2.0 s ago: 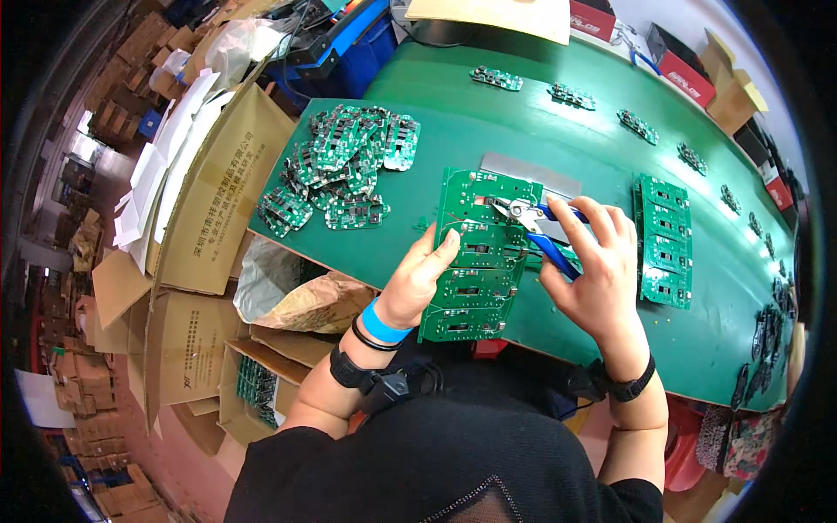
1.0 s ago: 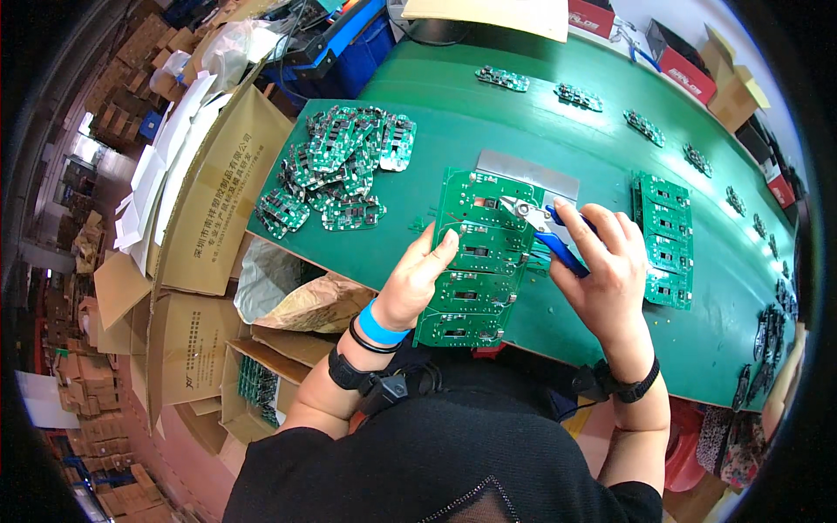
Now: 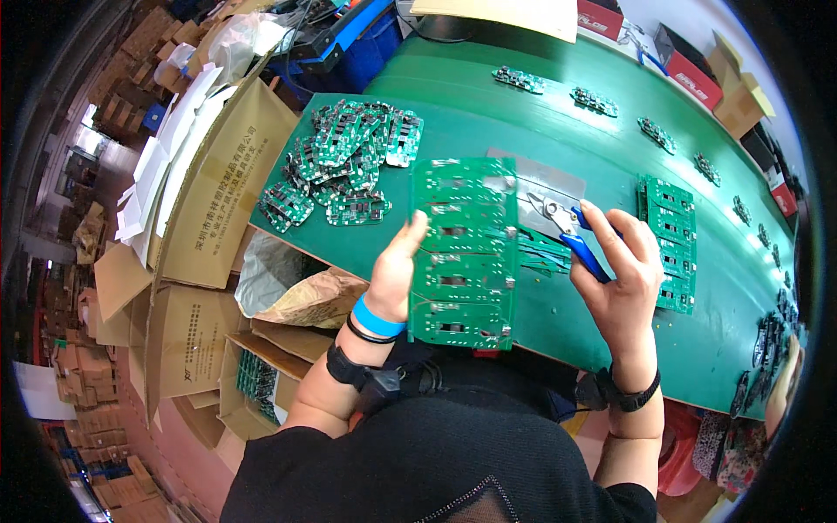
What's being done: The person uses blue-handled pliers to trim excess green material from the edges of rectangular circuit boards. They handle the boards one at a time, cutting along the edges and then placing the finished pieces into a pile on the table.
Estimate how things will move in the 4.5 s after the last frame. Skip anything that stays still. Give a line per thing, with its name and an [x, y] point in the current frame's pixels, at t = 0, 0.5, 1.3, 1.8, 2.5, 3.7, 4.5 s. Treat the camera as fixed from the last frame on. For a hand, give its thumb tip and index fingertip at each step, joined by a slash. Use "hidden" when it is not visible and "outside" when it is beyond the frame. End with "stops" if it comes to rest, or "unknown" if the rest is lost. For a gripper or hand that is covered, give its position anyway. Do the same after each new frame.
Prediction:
blue-handled pliers: [566, 225] [562, 227] [558, 226] [545, 250] [537, 256] [527, 248] [548, 239]
large green circuit board panel: [463, 254] [474, 255] [470, 256] [453, 260] [478, 238] [479, 239] [456, 249]
left hand: [421, 211]/[461, 206] [435, 222]/[463, 207] [428, 218]/[463, 207] [416, 209]/[477, 199] [438, 199]/[466, 189] [452, 207]/[474, 191] [417, 197]/[475, 195]
right hand: [579, 261]/[584, 209] [579, 263]/[587, 210] [579, 260]/[581, 210] [562, 283]/[565, 233] [556, 290]/[558, 232] [551, 283]/[545, 226] [562, 272]/[566, 225]

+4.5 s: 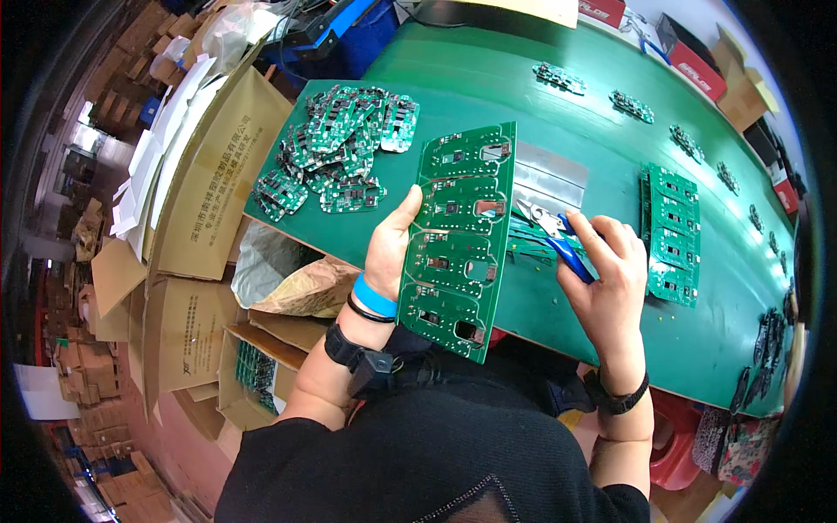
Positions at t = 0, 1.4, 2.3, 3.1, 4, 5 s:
blue-handled pliers: [555, 230] [506, 250] [506, 233] [547, 208] [484, 251] [529, 202]
large green circuit board panel: [456, 238] [470, 203] [464, 198] [461, 210] [454, 180] [452, 225]
left hand: [415, 182]/[477, 181] [428, 159]/[458, 155] [417, 154]/[447, 149] [410, 161]/[462, 158] [412, 139]/[437, 132] [415, 172]/[474, 171]
right hand: [569, 265]/[574, 216] [535, 284]/[530, 224] [540, 270]/[532, 217] [564, 248]/[571, 196] [530, 291]/[510, 232] [551, 240]/[551, 191]

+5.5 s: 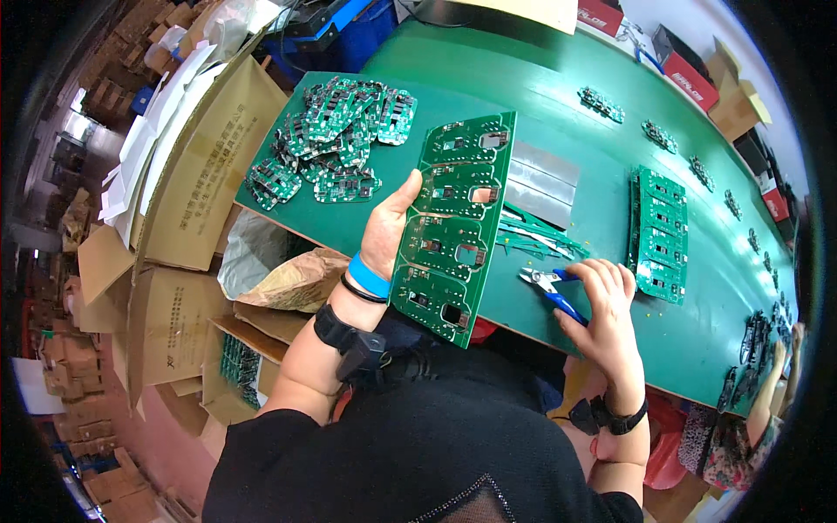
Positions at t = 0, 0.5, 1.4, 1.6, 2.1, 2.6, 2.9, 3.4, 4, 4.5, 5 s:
large green circuit board panel: [452, 225] [509, 252] [543, 148] [544, 151] [536, 142] [526, 133] [535, 149] [526, 147] [517, 140] hidden hidden
small green circuit board: hidden hidden hidden hidden hidden hidden hidden hidden hidden [500, 66] [569, 89]
small green circuit board: hidden hidden hidden hidden hidden hidden hidden hidden hidden [462, 77] [548, 104]
small green circuit board: hidden hidden hidden hidden hidden hidden hidden hidden hidden [546, 141] [570, 170]
small green circuit board: hidden hidden hidden hidden hidden hidden hidden hidden hidden [579, 174] [591, 210]
left hand: [418, 167]/[482, 168] [468, 164]/[521, 180] [555, 141]/[574, 128] [555, 144]/[572, 130] [564, 123]/[564, 106] [560, 108]/[550, 112] [572, 119]/[563, 127] [515, 143]/[513, 138] [528, 107]/[516, 104] [504, 41]/[486, 49] [558, 67]/[552, 75]
right hand: [563, 313]/[574, 264] [570, 230]/[564, 214] [537, 227]/[539, 225] [555, 214]/[552, 211] [568, 209]/[570, 204] [579, 220]/[582, 209] [576, 208]/[573, 166] [551, 158]/[552, 144] [552, 121]/[557, 120] [564, 148]/[563, 131] [585, 180]/[591, 167]

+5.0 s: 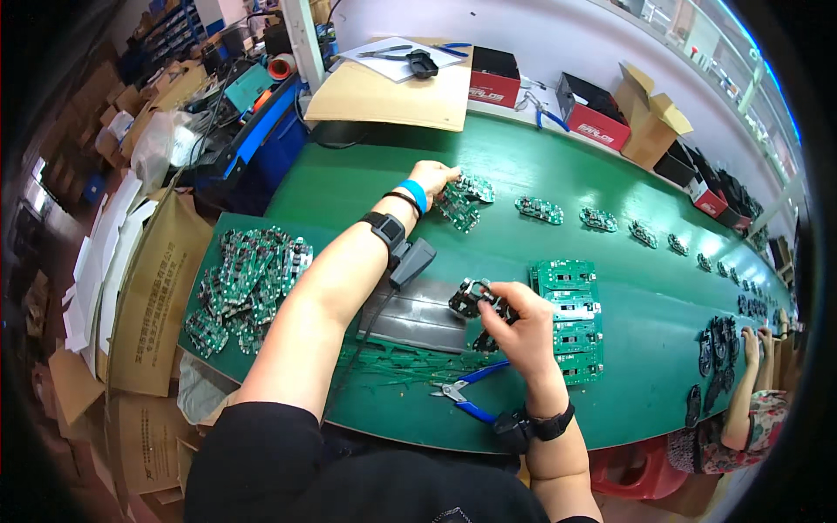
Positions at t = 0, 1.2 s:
small green circuit board: [456, 209] [438, 234]
small green circuit board: [468, 298] [450, 226]
left hand: [463, 168]/[458, 177] [443, 207]/[451, 190]

